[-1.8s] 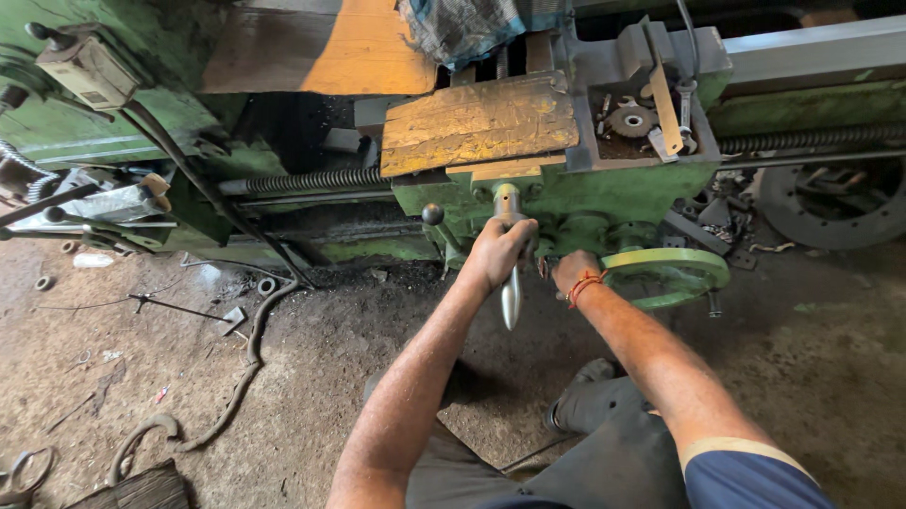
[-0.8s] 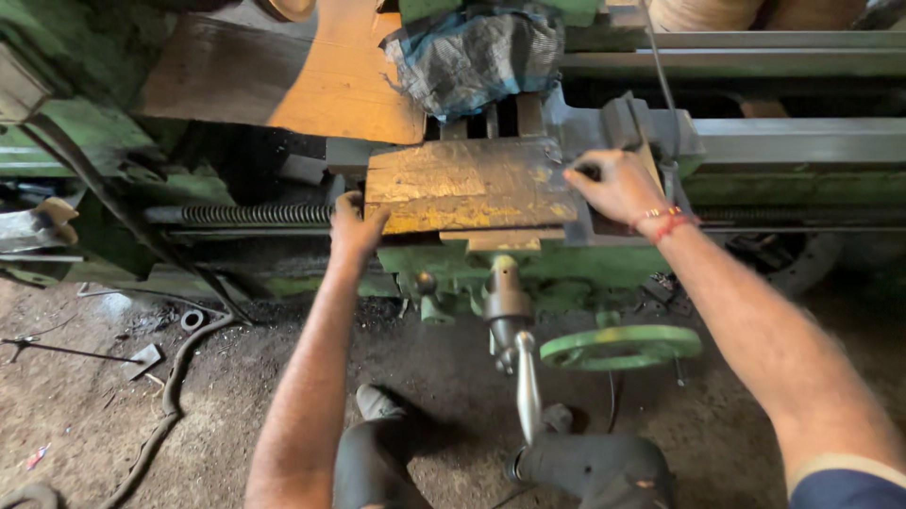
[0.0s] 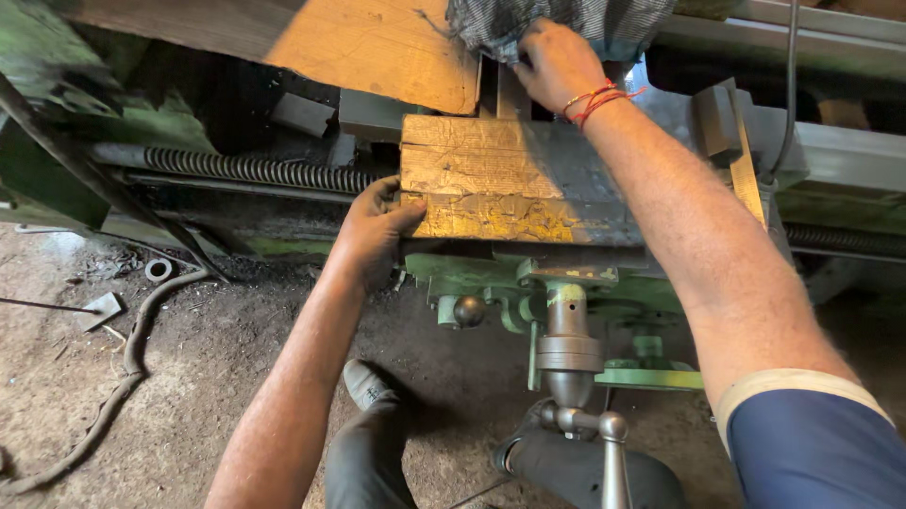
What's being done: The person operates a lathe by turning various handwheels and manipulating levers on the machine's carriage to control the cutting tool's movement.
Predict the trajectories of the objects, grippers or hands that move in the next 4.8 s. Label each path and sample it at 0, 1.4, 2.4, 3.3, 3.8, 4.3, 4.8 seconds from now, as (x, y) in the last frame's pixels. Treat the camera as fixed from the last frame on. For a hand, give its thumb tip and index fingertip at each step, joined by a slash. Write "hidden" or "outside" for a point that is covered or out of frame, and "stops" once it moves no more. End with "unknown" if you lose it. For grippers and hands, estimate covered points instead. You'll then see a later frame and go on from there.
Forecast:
worn yellow-stained flat board: (521, 181) (547, 98) stops
silver ball crank handle: (578, 423) (578, 423) (586, 436) (565, 410) (526, 380) (525, 394) (526, 389)
green carriage handwheel: (654, 379) (654, 379) (691, 388) (664, 389) (658, 385) (660, 387) (665, 392)
left hand: (421, 204)/(415, 181) (470, 211)/(467, 183) (619, 400)/(605, 401) (604, 420)/(544, 395) (562, 393)/(561, 390) (482, 403)/(469, 376) (516, 399)/(506, 390)
right hand: (518, 70)/(525, 58) (602, 253)/(607, 240) (596, 379)/(633, 359) (617, 384)/(652, 364) (614, 381)/(650, 364) (613, 382)/(649, 365) (617, 386)/(656, 371)

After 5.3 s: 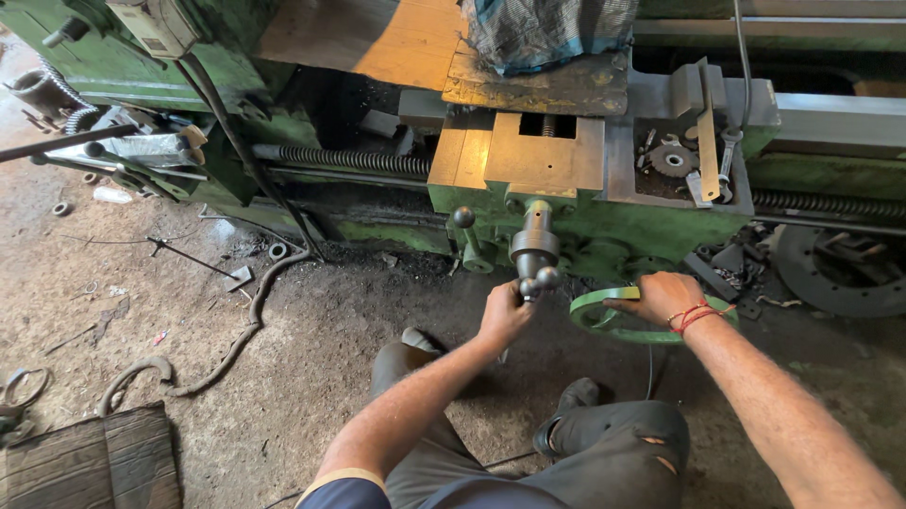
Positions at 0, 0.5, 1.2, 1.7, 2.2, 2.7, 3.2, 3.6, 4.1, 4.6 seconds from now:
silver ball crank handle: (527, 291) (527, 301) (537, 304) (550, 302) (556, 299) (556, 293) (552, 289) (565, 291) (535, 291) (525, 295)
green carriage handwheel: (653, 314) (663, 326) (667, 313) (668, 313) (672, 312) (677, 313) (676, 311) (672, 313) (667, 324) (671, 318)
left hand: (535, 295)/(529, 297) (524, 295)/(526, 286) (554, 279)/(532, 285) (526, 278)/(532, 288) (519, 281)/(538, 286) (522, 277)/(545, 284) (595, 283)/(588, 304) (588, 300)/(539, 302) (551, 297)/(545, 305) (498, 307)/(530, 298)
right hand: (608, 307)/(647, 303) (607, 317)/(642, 306) (583, 318)/(594, 305) (584, 316)/(597, 305) (585, 313)/(594, 305) (585, 306)/(595, 299) (591, 290)/(597, 293) (591, 299)/(592, 296) (581, 324)/(595, 310) (585, 314)/(597, 304)

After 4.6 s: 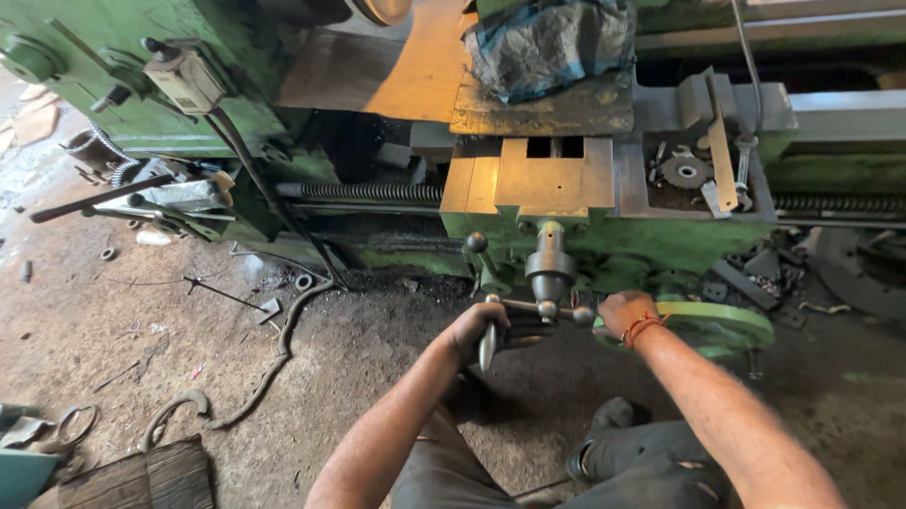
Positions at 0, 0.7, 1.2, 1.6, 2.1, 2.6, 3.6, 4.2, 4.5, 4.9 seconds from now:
silver ball crank handle: (532, 308) (539, 314) (547, 314) (554, 324) (559, 324) (561, 318) (557, 313) (536, 310) stops
left hand: (506, 322)/(538, 311) (541, 323)/(534, 319) (565, 315)/(566, 327) (528, 312)/(549, 315) (532, 300)/(549, 312) (518, 302)/(555, 311) (581, 309)/(574, 325) (526, 321)/(541, 316) (505, 330)/(536, 311) (508, 325)/(516, 316)

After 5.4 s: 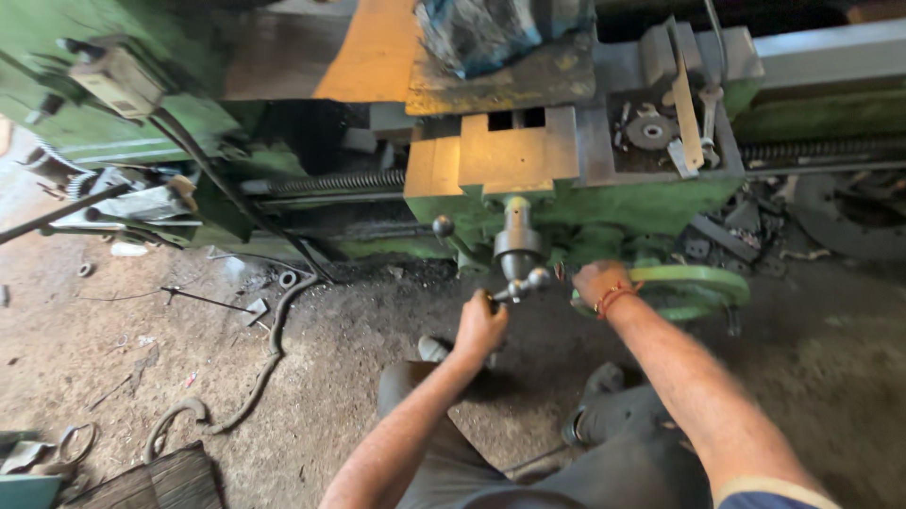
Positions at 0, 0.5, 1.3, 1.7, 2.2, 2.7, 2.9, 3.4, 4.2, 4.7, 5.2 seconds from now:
silver ball crank handle: (511, 290) (516, 295) (515, 300) (530, 297) (533, 295) (535, 290) (534, 288) (533, 285) (525, 288) (498, 286) (506, 280)
left hand: (502, 304)/(492, 299) (527, 305)/(522, 303) (535, 272)/(507, 293) (507, 272)/(514, 294) (489, 275)/(513, 289) (490, 278)/(524, 287) (491, 280)/(522, 286) (500, 281)/(526, 288) (536, 299)/(516, 299) (497, 292)/(501, 290) (484, 291)/(491, 282)
right hand: (586, 286)/(587, 285) (576, 300)/(585, 286) (573, 307)/(584, 291) (578, 298)/(585, 290) (576, 298)/(583, 291) (575, 302)/(585, 295) (580, 283)/(587, 285) (589, 285)/(590, 287) (579, 296)/(584, 289) (579, 289)/(585, 287) (577, 297)/(588, 286)

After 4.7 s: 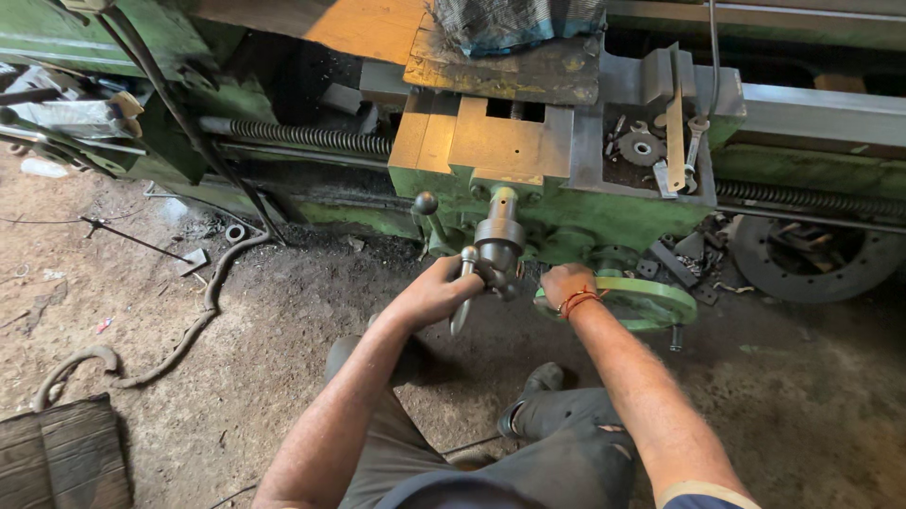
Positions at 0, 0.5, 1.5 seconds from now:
left hand: (478, 281)/(480, 279) (464, 278)/(470, 269) (490, 298)/(472, 277)

